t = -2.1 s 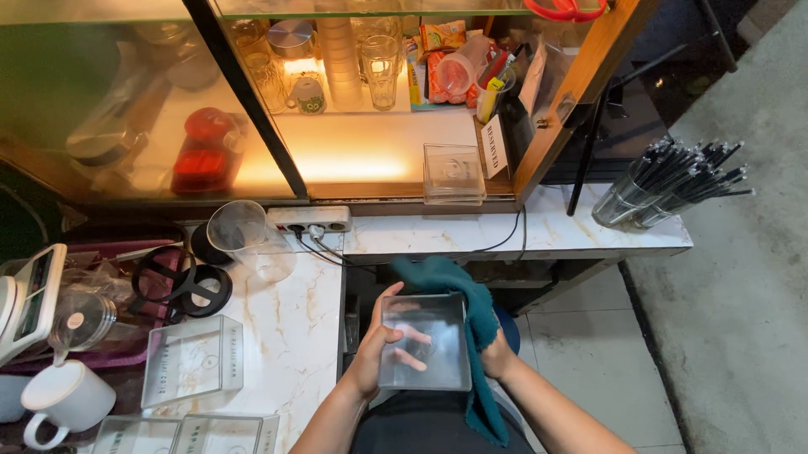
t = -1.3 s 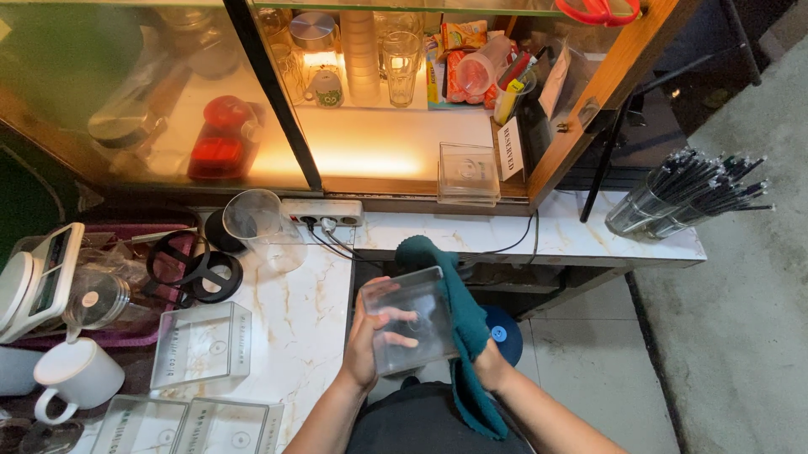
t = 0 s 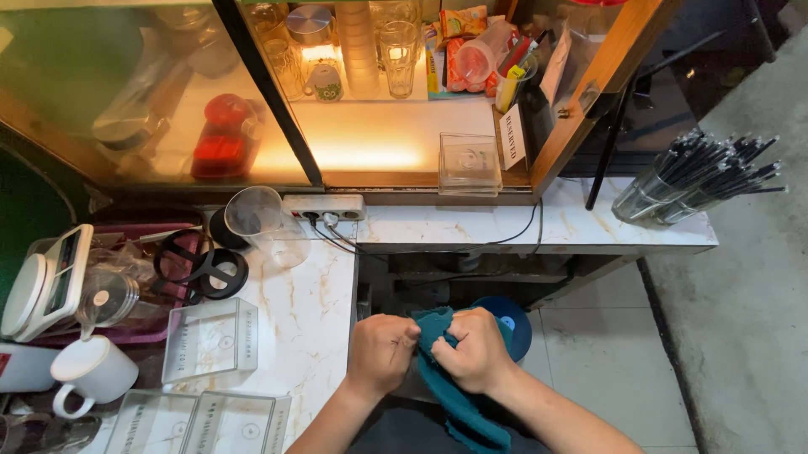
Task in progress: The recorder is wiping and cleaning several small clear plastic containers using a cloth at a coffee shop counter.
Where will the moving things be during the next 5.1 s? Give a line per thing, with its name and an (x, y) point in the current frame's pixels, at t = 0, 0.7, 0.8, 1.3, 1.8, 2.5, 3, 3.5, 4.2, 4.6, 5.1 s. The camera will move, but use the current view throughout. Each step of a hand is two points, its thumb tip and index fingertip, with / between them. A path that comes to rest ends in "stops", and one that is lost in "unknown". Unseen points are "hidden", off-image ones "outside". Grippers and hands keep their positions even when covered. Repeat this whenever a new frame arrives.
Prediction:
clear square plastic container: (417, 359) (415, 375) (415, 372) (417, 356) (419, 337) (412, 302) (422, 313) (418, 310) (425, 307) (421, 307) (431, 311)
teal cleaning cloth: (444, 366) (438, 348) (442, 346) (444, 329) (450, 302) (427, 279) (445, 275) (439, 271) (453, 273) (457, 270) (464, 271)
left hand: (424, 329)/(404, 344) (416, 317)/(390, 351) (417, 319)/(389, 351) (419, 313)/(397, 345) (428, 300)/(404, 322) (395, 300)/(388, 260) (432, 332)/(402, 282) (432, 330)/(399, 271) (431, 335)/(400, 265) (434, 335)/(397, 267) (433, 332)/(405, 261)
right hand: (433, 344)/(447, 347) (430, 362)/(445, 361) (441, 377)/(447, 364) (445, 374)/(455, 356) (437, 357)/(456, 338) (435, 320)/(448, 314) (460, 302)/(460, 297) (447, 312)/(447, 301) (445, 305)/(445, 285) (458, 294)/(454, 287) (467, 285)/(470, 275)

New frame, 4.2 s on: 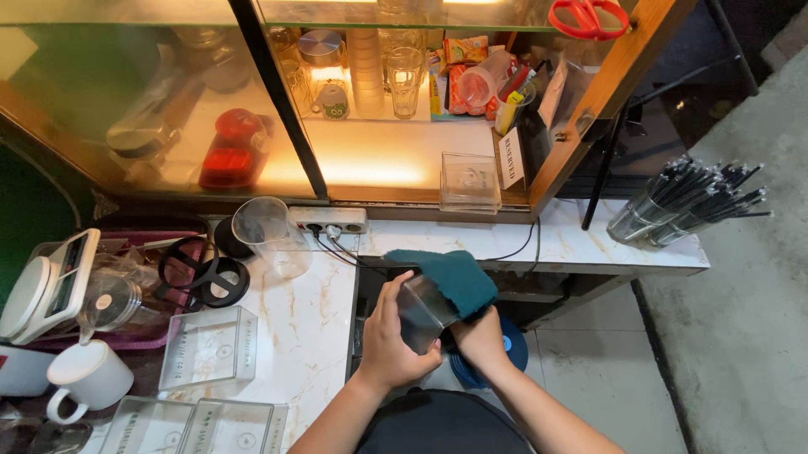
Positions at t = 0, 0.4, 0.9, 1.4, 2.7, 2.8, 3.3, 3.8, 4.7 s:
clear square plastic container: (429, 311) (425, 311) (435, 315) (432, 328) (433, 331) (435, 329) (423, 328) (432, 330) (418, 322)
teal cleaning cloth: (454, 281) (459, 278) (466, 278) (449, 294) (438, 299) (442, 300) (435, 295) (439, 307) (434, 301)
left hand: (434, 339)/(405, 270) (438, 339)/(402, 272) (437, 337)/(409, 267) (444, 359)/(404, 275) (436, 346)/(378, 262) (443, 348)/(392, 262) (435, 344)/(371, 263) (453, 355)/(388, 264) (428, 340)/(364, 255)
right hand: (447, 312)/(447, 293) (460, 301)/(456, 294) (469, 292)/(472, 283) (440, 315)/(420, 285) (466, 329)/(448, 294) (445, 329)/(432, 304) (473, 320)/(458, 274) (441, 323)/(431, 289) (458, 322)/(443, 295)

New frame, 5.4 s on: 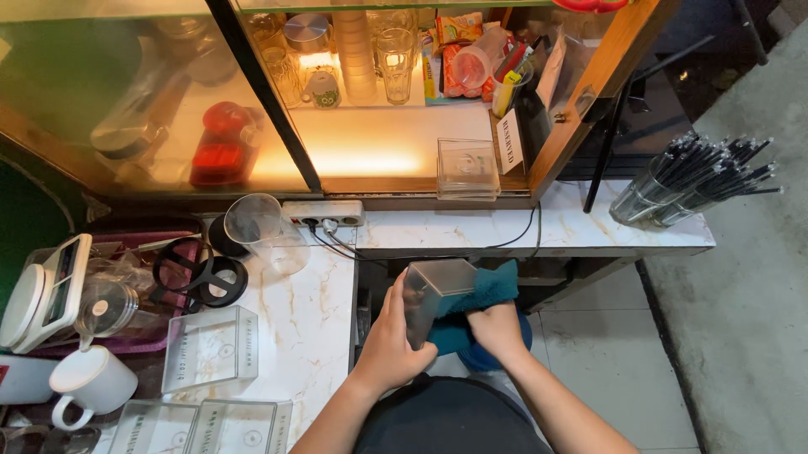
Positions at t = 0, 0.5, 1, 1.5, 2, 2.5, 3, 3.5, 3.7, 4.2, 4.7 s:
clear square plastic container: (436, 300) (439, 303) (429, 321) (431, 320) (416, 325) (416, 331) (411, 326) (409, 325) (411, 324) (429, 300) (430, 313)
teal cleaning cloth: (480, 296) (497, 278) (457, 293) (452, 289) (425, 295) (414, 306) (420, 290) (419, 292) (424, 291) (456, 313) (477, 294)
left hand: (429, 343)/(404, 268) (430, 348)/(412, 269) (439, 354)/(420, 281) (431, 347)/(419, 274) (424, 342)/(411, 298) (440, 347)/(435, 306) (419, 341)/(400, 306) (420, 342)/(409, 304) (418, 343)/(392, 283) (436, 338)/(395, 279) (426, 348)/(401, 282)
right hand: (468, 302)/(467, 285) (477, 293)/(476, 265) (448, 313)/(449, 304) (450, 314)/(446, 303) (461, 303)/(444, 264) (441, 307)/(424, 268) (470, 312)/(453, 265) (473, 309)/(444, 260) (469, 311)/(453, 268) (445, 321)/(444, 326) (459, 310)/(464, 294)

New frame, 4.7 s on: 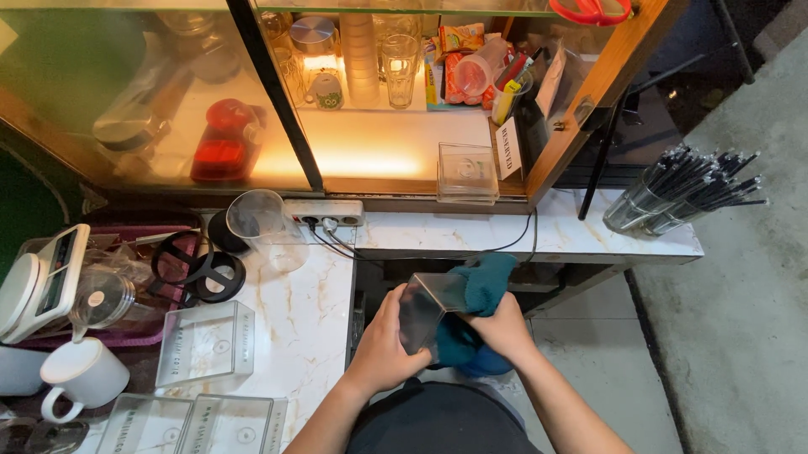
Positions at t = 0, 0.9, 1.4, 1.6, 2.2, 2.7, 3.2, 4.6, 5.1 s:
clear square plastic container: (432, 311) (424, 323) (427, 325) (424, 334) (420, 331) (416, 329) (418, 334) (426, 336) (413, 333)
teal cleaning cloth: (476, 296) (443, 284) (439, 286) (414, 302) (414, 310) (422, 295) (424, 311) (429, 305) (415, 304)
left hand: (427, 347)/(404, 280) (434, 354)/(414, 289) (429, 352)/(414, 289) (428, 354)/(419, 312) (436, 353)/(429, 314) (427, 348)/(414, 314) (432, 360)/(422, 318) (440, 354)/(420, 294) (428, 352)/(419, 316)
right hand: (458, 311)/(464, 296) (445, 312)/(438, 297) (440, 319)/(432, 305) (437, 304)/(428, 273) (444, 319)/(431, 271) (459, 308)/(445, 269) (440, 315)/(436, 279) (448, 317)/(435, 280) (457, 315)/(439, 272)

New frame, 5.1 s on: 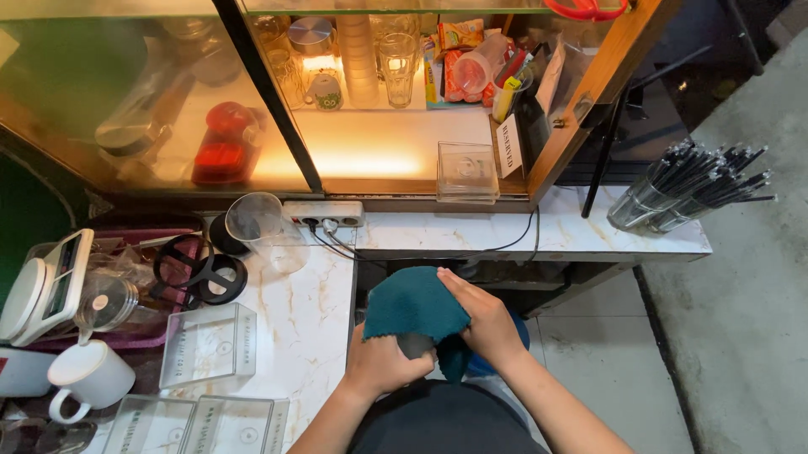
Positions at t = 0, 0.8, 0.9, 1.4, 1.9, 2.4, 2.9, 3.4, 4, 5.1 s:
clear square plastic container: (414, 334) (413, 329) (412, 317) (437, 297) (459, 302) (450, 308) (433, 315) (393, 291) (417, 314) (398, 297)
teal cleaning cloth: (417, 305) (428, 309) (443, 306) (467, 331) (464, 327) (469, 337) (448, 354) (485, 304) (439, 292) (424, 316)
left hand: (430, 353)/(421, 317) (429, 346)/(415, 312) (418, 329)/(394, 288) (434, 333)/(400, 284) (452, 332)/(432, 291) (447, 348)/(421, 292) (417, 343)/(395, 266) (386, 305)/(351, 267) (401, 327)/(388, 284) (414, 328)/(341, 271)
right hand: (459, 315)/(440, 273) (461, 318)/(448, 280) (470, 311)/(459, 283) (474, 314)/(456, 298) (483, 295)/(453, 294) (487, 292)/(456, 306) (475, 291)/(437, 301) (508, 305)/(486, 297) (470, 290)/(452, 263) (393, 386)/(365, 354)

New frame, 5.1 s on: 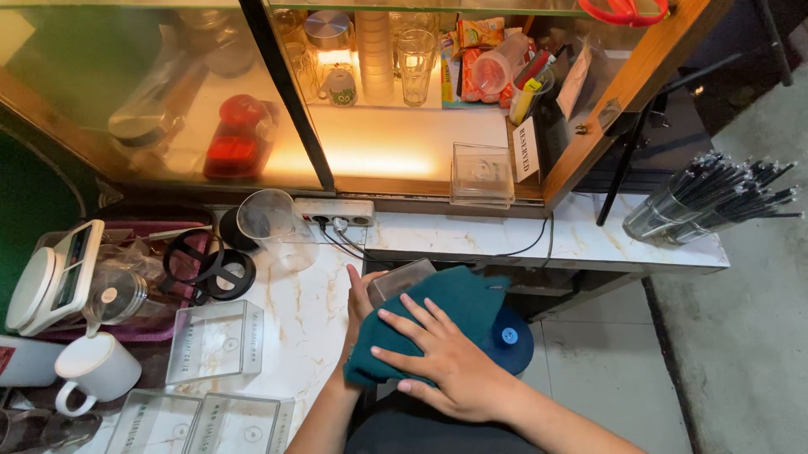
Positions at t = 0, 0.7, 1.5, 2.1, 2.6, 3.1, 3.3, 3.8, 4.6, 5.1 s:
clear square plastic container: (404, 296) (431, 307) (448, 326) (442, 319) (436, 317) (424, 316) (432, 318) (426, 320) (435, 325) (422, 327)
teal cleaning cloth: (432, 318) (468, 261) (455, 285) (449, 275) (450, 287) (443, 302) (432, 276) (441, 291) (445, 285) (427, 300)
left hand: (420, 328)/(346, 269) (432, 344)/(376, 261) (447, 368)/(395, 270) (447, 360)/(381, 271) (442, 357)/(373, 268) (436, 354)/(363, 271) (443, 359)/(381, 272) (436, 360)/(364, 272) (441, 367)/(379, 274) (435, 368)/(359, 272)
right hand: (399, 389)/(371, 355) (492, 268)/(487, 240) (465, 301)/(457, 258) (457, 284)/(458, 267) (462, 300)/(453, 274) (455, 321)/(441, 297) (446, 287)/(440, 263) (455, 306)/(443, 282) (461, 300)/(456, 277) (451, 317)/(436, 295)

